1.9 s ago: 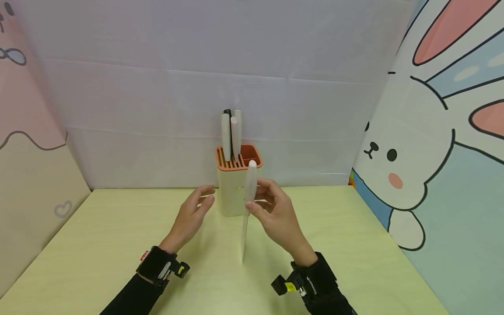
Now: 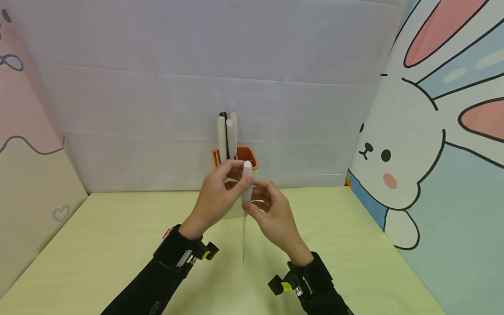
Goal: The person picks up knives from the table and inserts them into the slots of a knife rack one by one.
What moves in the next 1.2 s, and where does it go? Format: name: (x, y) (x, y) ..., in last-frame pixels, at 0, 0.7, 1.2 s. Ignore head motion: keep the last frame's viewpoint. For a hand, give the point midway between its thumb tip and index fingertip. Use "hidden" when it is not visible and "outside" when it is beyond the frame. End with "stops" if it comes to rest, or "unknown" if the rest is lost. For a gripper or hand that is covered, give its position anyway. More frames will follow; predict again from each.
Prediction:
white-handled knife: (246, 210) (245, 205) (228, 171)
left hand: (250, 173) (246, 168) (230, 127)
right hand: (245, 194) (246, 191) (255, 187)

